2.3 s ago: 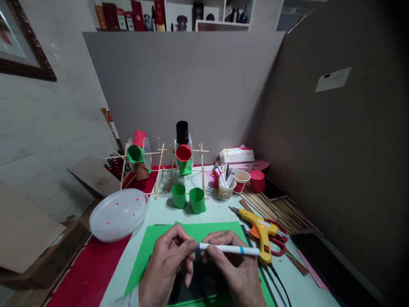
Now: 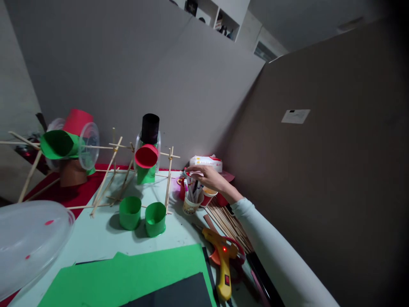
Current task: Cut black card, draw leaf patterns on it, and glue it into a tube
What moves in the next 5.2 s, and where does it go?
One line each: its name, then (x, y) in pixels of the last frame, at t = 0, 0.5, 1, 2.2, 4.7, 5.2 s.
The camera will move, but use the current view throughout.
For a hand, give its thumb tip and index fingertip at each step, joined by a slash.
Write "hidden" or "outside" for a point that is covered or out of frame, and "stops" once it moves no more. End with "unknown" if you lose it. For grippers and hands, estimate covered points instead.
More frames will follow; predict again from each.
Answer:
white marker with red band: hidden (195, 178) outside (216, 259) outside outside
right hand: (187, 176)/(185, 170) (196, 160)/(195, 159) (197, 238)/(200, 242) (232, 233)/(225, 243) outside outside

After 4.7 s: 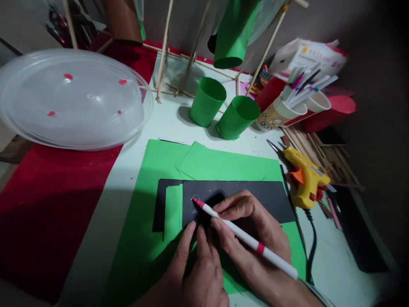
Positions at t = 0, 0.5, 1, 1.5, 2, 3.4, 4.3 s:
white marker with red band: (245, 238) (253, 243) (255, 255) (268, 253) (282, 229) (253, 234) (252, 232)
right hand: (216, 220)/(222, 224) (221, 222)/(229, 228) (218, 233)/(228, 245) (229, 229)/(244, 243) (246, 210)/(256, 217) (221, 218)/(228, 230) (222, 214)/(229, 226)

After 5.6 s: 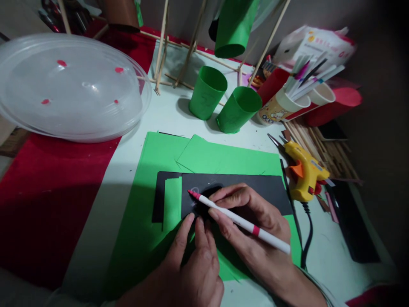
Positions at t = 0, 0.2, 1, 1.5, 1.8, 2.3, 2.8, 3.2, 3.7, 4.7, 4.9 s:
white marker with red band: (240, 221) (241, 219) (257, 228) (257, 235) (257, 236) (262, 232) (274, 233) (276, 242) (270, 252) (246, 244) (243, 241)
left hand: (214, 272)/(204, 260) (214, 271)/(203, 261) (214, 276)/(199, 266) (210, 276)/(199, 264) (212, 275)/(199, 260) (210, 276)/(195, 267) (208, 276)/(193, 267) (207, 280)/(193, 269) (210, 280)/(199, 265) (214, 276)/(203, 264) (214, 273)/(202, 264)
right hand: (214, 211)/(218, 212) (214, 209)/(219, 209) (226, 210)/(233, 217) (225, 218)/(235, 227) (223, 221)/(234, 228) (229, 213)/(241, 224) (238, 209)/(250, 224) (239, 219)/(253, 230) (229, 233)/(244, 241) (214, 231)/(223, 237) (212, 230)/(221, 233)

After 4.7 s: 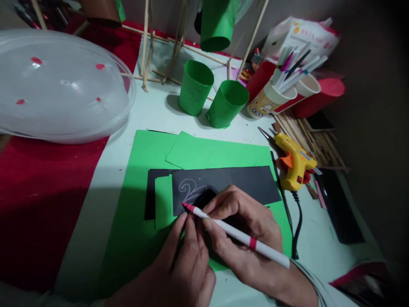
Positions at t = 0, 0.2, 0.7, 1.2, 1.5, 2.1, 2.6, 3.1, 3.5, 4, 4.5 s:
white marker with red band: (236, 234) (232, 231) (230, 225) (265, 180) (264, 181) (280, 177) (278, 188) (280, 209) (286, 211) stops
black card strip: (225, 188) (225, 188) (225, 188) (220, 191) (220, 194) (223, 195) (224, 198) (232, 192) stops
left hand: (208, 266)/(197, 256) (208, 264)/(196, 256) (209, 264)/(196, 259) (208, 266)/(192, 262) (202, 261)/(193, 263) (201, 256)/(197, 261) (199, 258)/(195, 252) (236, 257)/(221, 234) (230, 251)/(214, 242) (228, 246)/(216, 241) (224, 246)/(217, 242)
right hand: (205, 224)/(213, 229) (203, 223)/(212, 225) (204, 218)/(206, 215) (253, 166)/(255, 176) (251, 165)/(252, 175) (266, 163)/(271, 178) (263, 178)/(260, 183) (257, 195)/(261, 207) (259, 196)/(267, 208) (256, 196)/(263, 208) (255, 194)/(265, 209)

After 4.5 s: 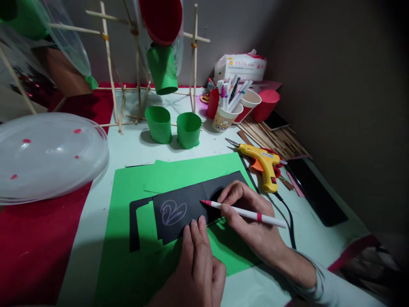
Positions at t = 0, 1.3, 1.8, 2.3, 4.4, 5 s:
left hand: (213, 260)/(205, 257) (210, 260)/(202, 259) (213, 260)/(205, 256) (211, 261)/(202, 257) (204, 228)/(197, 229) (209, 262)/(203, 257)

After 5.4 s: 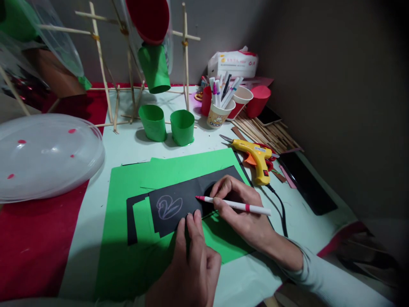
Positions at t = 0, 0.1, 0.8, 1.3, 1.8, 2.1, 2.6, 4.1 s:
white marker with red band: (233, 205) (232, 205) (231, 202) (236, 208) (239, 207) (247, 203) (251, 201) (235, 205)
right hand: (214, 197)/(220, 207) (213, 197)/(219, 207) (214, 195)/(220, 203) (215, 201)/(224, 209) (221, 201)/(230, 210) (228, 195)/(238, 203) (232, 192)/(242, 201) (215, 196)/(222, 204)

